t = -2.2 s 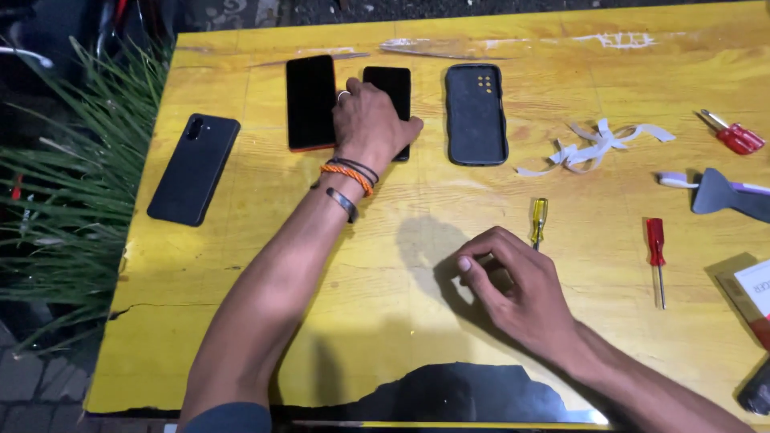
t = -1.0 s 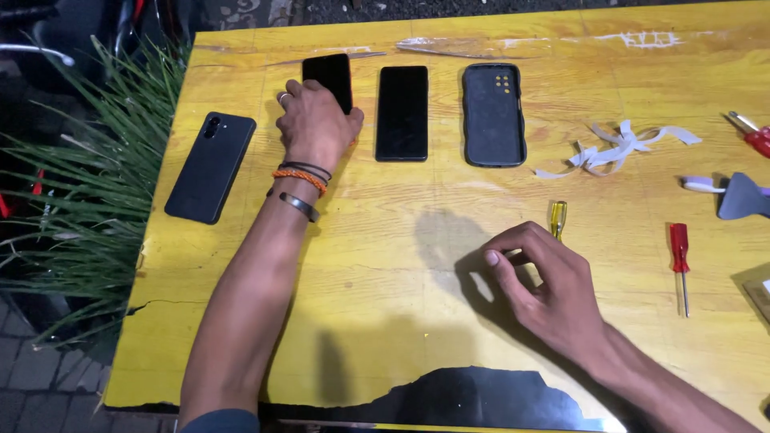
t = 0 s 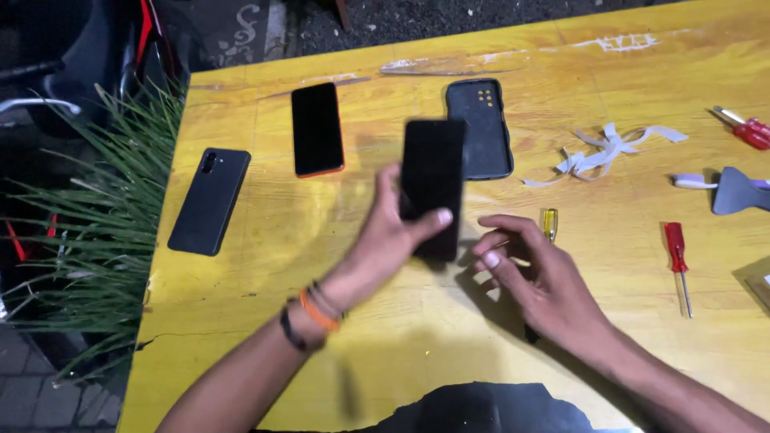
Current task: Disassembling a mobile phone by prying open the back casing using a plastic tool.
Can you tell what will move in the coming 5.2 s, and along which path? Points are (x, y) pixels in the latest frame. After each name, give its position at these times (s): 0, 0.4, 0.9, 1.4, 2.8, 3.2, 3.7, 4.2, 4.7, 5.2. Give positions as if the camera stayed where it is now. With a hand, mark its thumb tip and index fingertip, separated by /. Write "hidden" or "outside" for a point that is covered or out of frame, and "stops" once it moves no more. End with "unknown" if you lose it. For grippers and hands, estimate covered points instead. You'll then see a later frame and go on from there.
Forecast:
black smartphone: (432, 189) (449, 259) (443, 261) (444, 259) (443, 257) (438, 266) (438, 267) (439, 277) (440, 262) (425, 275)
left hand: (455, 218)/(418, 169) (417, 269)/(414, 249) (412, 288)/(428, 267) (406, 279)/(424, 256) (408, 293)/(432, 273) (399, 285)/(426, 265) (403, 288)/(430, 270) (407, 300)/(417, 276) (401, 281)/(414, 255) (451, 320)/(414, 252)
right hand: (489, 260)/(480, 226) (466, 281)/(483, 297) (464, 274)/(472, 288) (472, 270)/(447, 277) (477, 267)/(454, 274) (478, 276)/(456, 284) (472, 268)/(443, 271) (471, 279)/(449, 291) (480, 272)/(458, 256) (449, 301)/(440, 286)

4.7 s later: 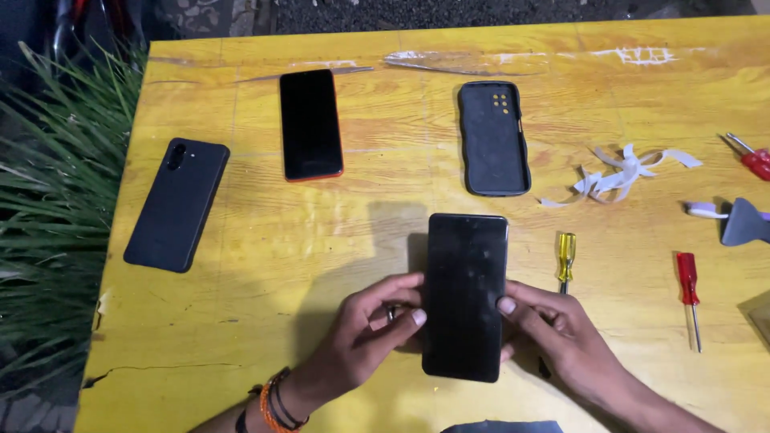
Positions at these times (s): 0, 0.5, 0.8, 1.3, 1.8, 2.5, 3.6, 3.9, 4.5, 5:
black smartphone: (464, 297) (452, 315) (463, 292) (398, 138) stops
orange-backed smartphone: (312, 125) (312, 125) (312, 125) (312, 125) (314, 124) (311, 130) (461, 303) (458, 307) (465, 303) (461, 301)
left hand: (421, 319)/(429, 283) (482, 369)/(433, 283) (496, 326)/(462, 277) (435, 152)/(372, 124) (356, 127)/(288, 93) (344, 138)/(287, 132) (465, 366)/(441, 283) (457, 360)/(440, 288) (427, 309)/(438, 298) (426, 311)/(437, 303)
right hand: (503, 306)/(474, 283) (473, 341)/(460, 321) (497, 321)/(478, 290) (544, 301)/(512, 291) (543, 313)/(515, 303) (560, 301)/(529, 299) (482, 317)/(478, 266) (476, 323)/(475, 272) (560, 260)/(554, 239) outside

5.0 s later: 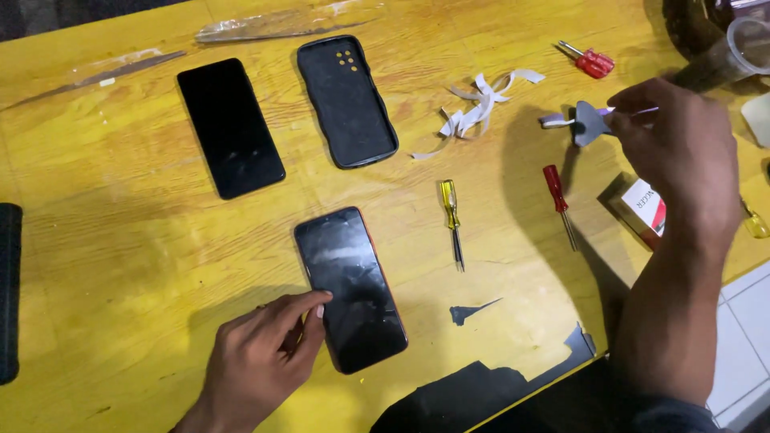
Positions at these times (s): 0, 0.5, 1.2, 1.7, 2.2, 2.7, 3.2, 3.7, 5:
orange-backed smartphone: (350, 289) (342, 292) (339, 284) (347, 284) (353, 293) (342, 305) (344, 309) (348, 312) (338, 305)
left hand: (317, 312)/(326, 300) (345, 332)/(300, 270) (370, 365)/(311, 272) (306, 315)/(305, 271) (315, 326)/(311, 280) (321, 318)/(327, 273) (327, 323)/(332, 284) (322, 324)/(331, 276) (315, 318)/(323, 275)
right hand: (615, 120)/(614, 110) (444, 219)/(439, 205) (381, 277)/(362, 228) (395, 256)/(368, 240) (396, 263)/(369, 256) (390, 275)/(361, 269) (388, 284)/(370, 288) (392, 288)/(371, 289) (391, 304)/(366, 273)

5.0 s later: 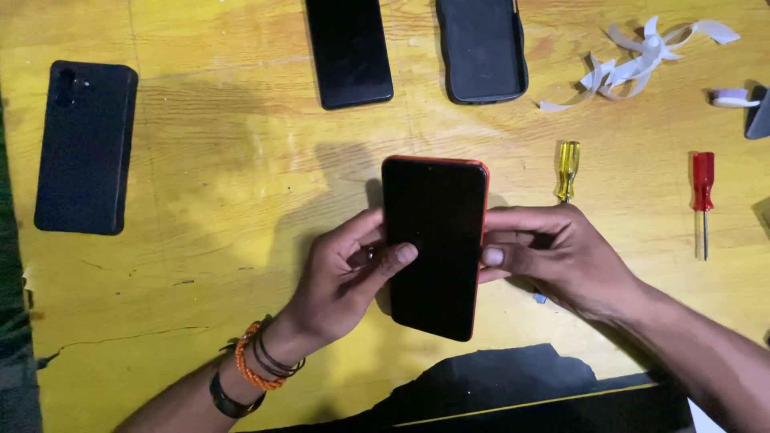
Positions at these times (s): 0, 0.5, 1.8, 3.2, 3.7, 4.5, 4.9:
orange-backed smartphone: (433, 247) (437, 233) (446, 251) (409, 247) (416, 249) (430, 216) (424, 221)
left hand: (413, 253)/(424, 211) (385, 238)/(388, 201) (405, 258)/(437, 227) (370, 218)/(417, 188) (373, 216)/(422, 191) (404, 239)/(424, 203) (389, 235)/(406, 221)
right hand: (488, 260)/(463, 222) (480, 230)/(455, 197) (446, 292)/(418, 234) (440, 268)/(425, 201) (452, 262)/(446, 196) (470, 234)/(467, 181) (475, 247)/(457, 193)

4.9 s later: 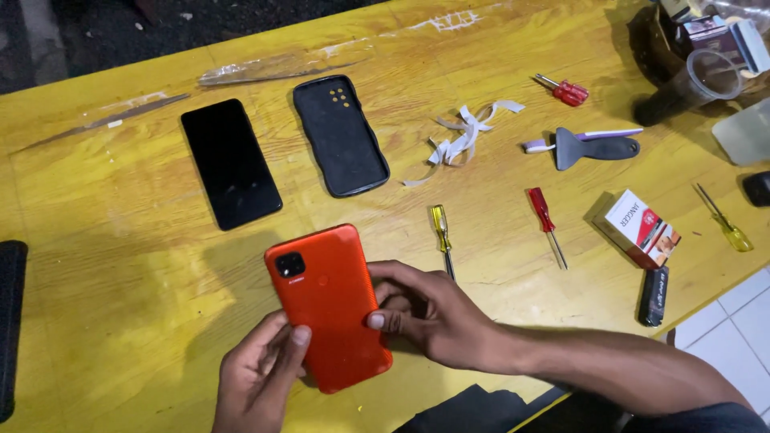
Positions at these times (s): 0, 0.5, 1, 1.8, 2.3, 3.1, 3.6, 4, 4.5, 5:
orange-backed smartphone: (330, 308) (328, 319) (335, 309) (333, 344) (333, 274) (317, 264) (317, 263) (317, 261) (320, 260) (324, 271)
left hand: (303, 329)/(320, 310) (292, 328)/(301, 313) (319, 344)/(319, 348) (283, 347)/(256, 388) (323, 352)/(332, 338) (329, 361)/(325, 317) (315, 366)/(315, 293) (304, 356)/(318, 302) (310, 352)/(325, 309) (307, 344)/(317, 338)
right hand: (371, 321)/(348, 277) (370, 332)/(346, 288) (373, 320)/(356, 311) (369, 334)/(355, 336) (374, 304)/(351, 278) (360, 335)/(341, 311) (370, 321)/(350, 290) (368, 329)/(348, 292) (368, 334)/(350, 303) (363, 348)/(351, 318)

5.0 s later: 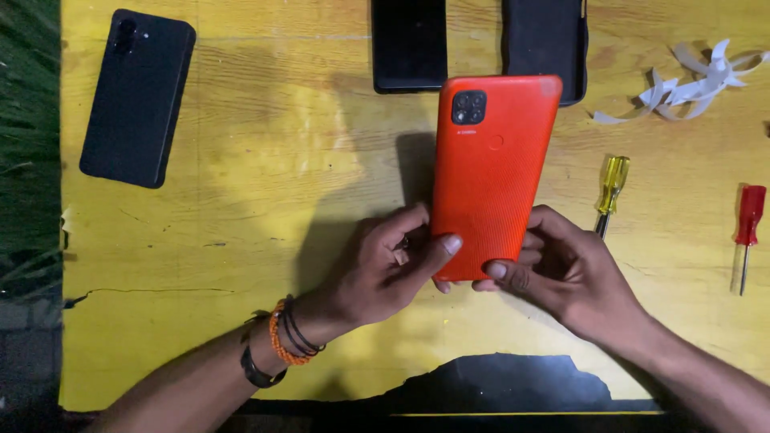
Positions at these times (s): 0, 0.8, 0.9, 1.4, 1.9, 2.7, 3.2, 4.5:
orange-backed smartphone: (491, 178) (525, 241) (527, 245) (532, 259) (528, 254) (528, 251) (493, 212) (489, 227)
left hand: (455, 245)/(457, 244) (480, 302)/(458, 298) (481, 302)/(461, 299) (487, 312)/(459, 305) (485, 305)/(455, 299) (485, 302)/(463, 298) (467, 261)/(469, 268) (453, 260)/(462, 232)
right hand: (492, 275)/(487, 239) (556, 223)/(629, 115) (565, 222)/(582, 158) (627, 195)/(585, 186) (621, 194)/(576, 173) (614, 207)/(577, 163) (524, 251)/(499, 213) (514, 241)/(488, 196)

